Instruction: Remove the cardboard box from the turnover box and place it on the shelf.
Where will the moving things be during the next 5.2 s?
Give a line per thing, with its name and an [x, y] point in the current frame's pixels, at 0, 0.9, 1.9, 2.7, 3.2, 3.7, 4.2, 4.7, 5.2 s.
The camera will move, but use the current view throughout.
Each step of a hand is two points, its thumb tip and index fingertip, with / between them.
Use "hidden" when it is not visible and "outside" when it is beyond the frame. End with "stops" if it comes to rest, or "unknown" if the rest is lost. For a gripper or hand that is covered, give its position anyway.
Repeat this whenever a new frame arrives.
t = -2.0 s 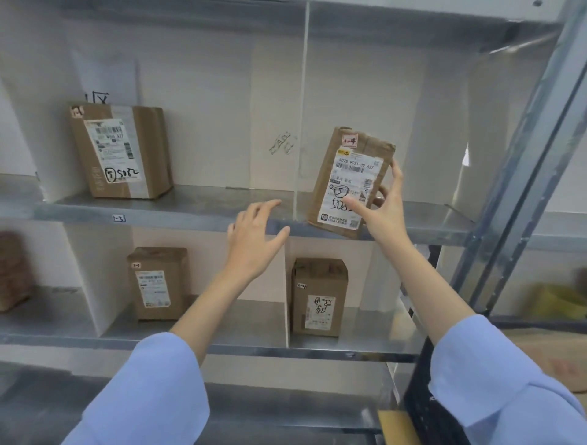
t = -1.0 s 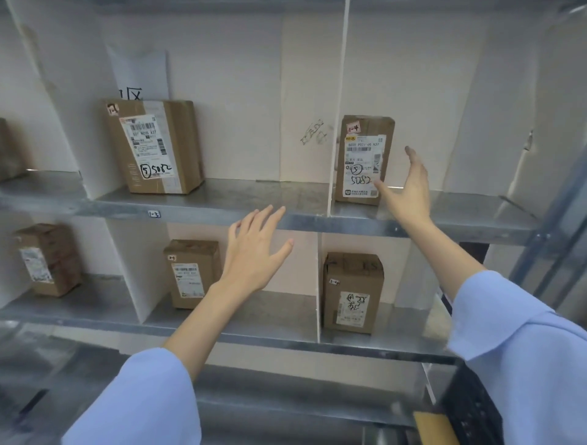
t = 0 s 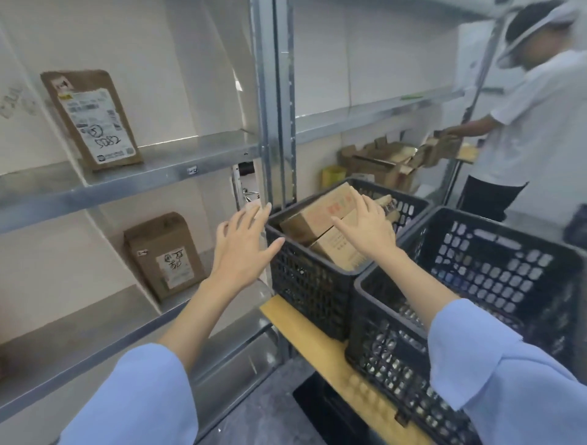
taped cardboard box marked 3521: [318, 212] [318, 212] [320, 208] [320, 209] [330, 196] [334, 192] [324, 203] [256, 224] [144, 265]
left hand: [280, 234]/[268, 203] [292, 219]/[284, 201] [298, 215]/[294, 199] [301, 219]/[294, 202] [309, 209]/[300, 192] [316, 211]/[302, 186] [312, 228]/[291, 201] [247, 261]/[209, 222] [135, 327]/[53, 283]
right hand: [334, 214]/[353, 186] [306, 215]/[323, 190] [311, 214]/[325, 196] [314, 213]/[326, 194] [327, 208]/[342, 184] [343, 209]/[358, 188] [346, 231]/[368, 184] [285, 247]/[296, 201] [181, 291]/[191, 223]

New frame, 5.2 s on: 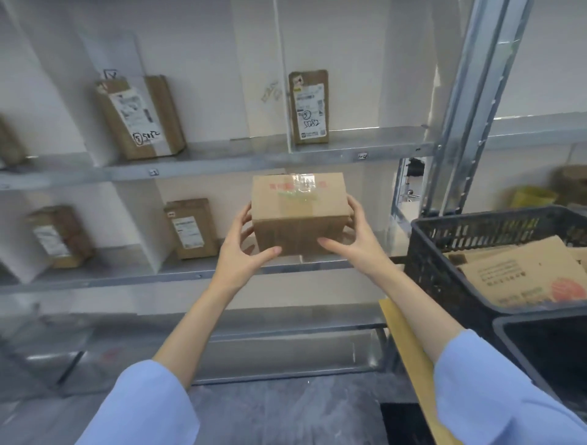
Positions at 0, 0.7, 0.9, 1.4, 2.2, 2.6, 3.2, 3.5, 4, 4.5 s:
taped cardboard box marked 3521: [300, 213] [154, 233] [125, 239] [65, 247] [47, 245] outside outside outside outside outside
left hand: [282, 248]/[254, 203] [105, 283]/[67, 237] [59, 299]/[27, 256] outside outside outside outside outside outside outside
right hand: [316, 239]/[340, 193] [145, 275]/[168, 215] [104, 286]/[130, 224] [38, 291]/[75, 249] [30, 292]/[54, 232] outside outside outside outside outside

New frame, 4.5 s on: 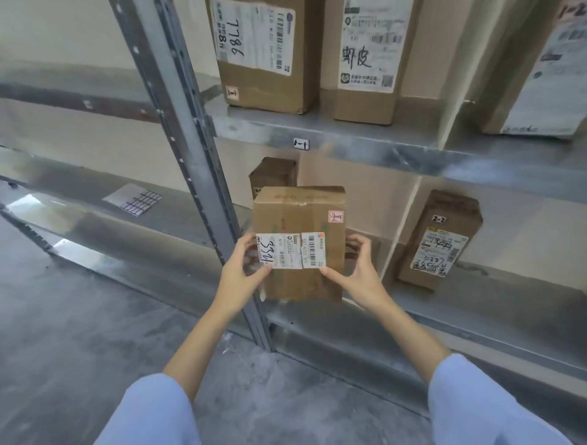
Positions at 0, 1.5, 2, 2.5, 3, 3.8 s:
taped cardboard box marked 3521: [299, 243] [327, 227] [327, 227] [327, 227] hidden hidden
left hand: [270, 264]/[260, 234] [283, 259]/[278, 235] [398, 339]/[391, 296] outside unknown
right hand: [319, 270]/[346, 240] [331, 268]/[359, 248] [429, 350]/[447, 312] outside unknown

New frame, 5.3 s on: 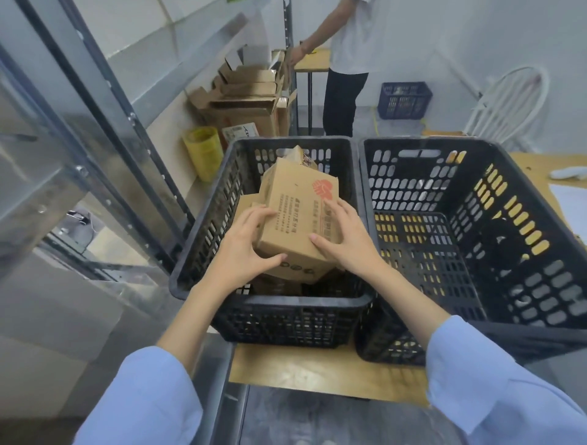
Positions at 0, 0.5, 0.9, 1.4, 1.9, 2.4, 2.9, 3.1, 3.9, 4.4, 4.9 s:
cardboard box with red heart logo: [298, 218] [275, 216] [276, 212] [303, 248] [318, 363] hidden hidden hidden hidden hidden hidden
left hand: [285, 255]/[276, 212] [258, 253]/[242, 214] [259, 258]/[240, 218] [288, 310]/[252, 272] outside/[200, 436] unknown
right hand: [309, 233]/[324, 196] [290, 246]/[311, 200] [294, 257]/[317, 194] [334, 271]/[339, 203] [344, 366]/[353, 260] outside unknown

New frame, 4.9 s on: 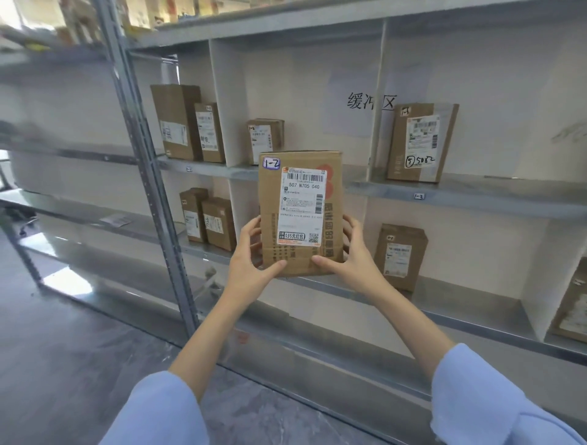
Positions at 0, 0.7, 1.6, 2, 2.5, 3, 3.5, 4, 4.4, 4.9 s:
cardboard box with red heart logo: [301, 213] [304, 137] [326, 137] stops
left hand: [285, 262]/[263, 217] [283, 169]/[270, 136] [283, 160]/[283, 140] [298, 170]/[303, 156] [419, 220]/[431, 193] outside outside outside outside outside
right hand: [313, 259]/[339, 215] [308, 164]/[333, 138] [321, 158]/[346, 136] [332, 169]/[346, 151] [448, 222]/[479, 196] outside outside outside outside outside

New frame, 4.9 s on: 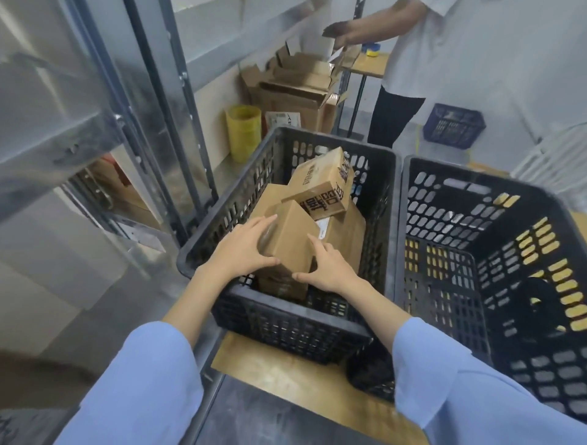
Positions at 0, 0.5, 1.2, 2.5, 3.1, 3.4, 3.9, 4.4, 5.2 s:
small plain cardboard box labeled 2-3: [289, 237] [289, 237] [290, 209] [248, 368] hidden hidden hidden hidden hidden
left hand: [281, 259]/[275, 211] [281, 263]/[275, 219] [279, 236]/[269, 192] outside/[112, 411] unknown
right hand: [292, 273]/[310, 231] [287, 271]/[304, 230] [296, 248]/[316, 204] [301, 414]/[295, 267] unknown

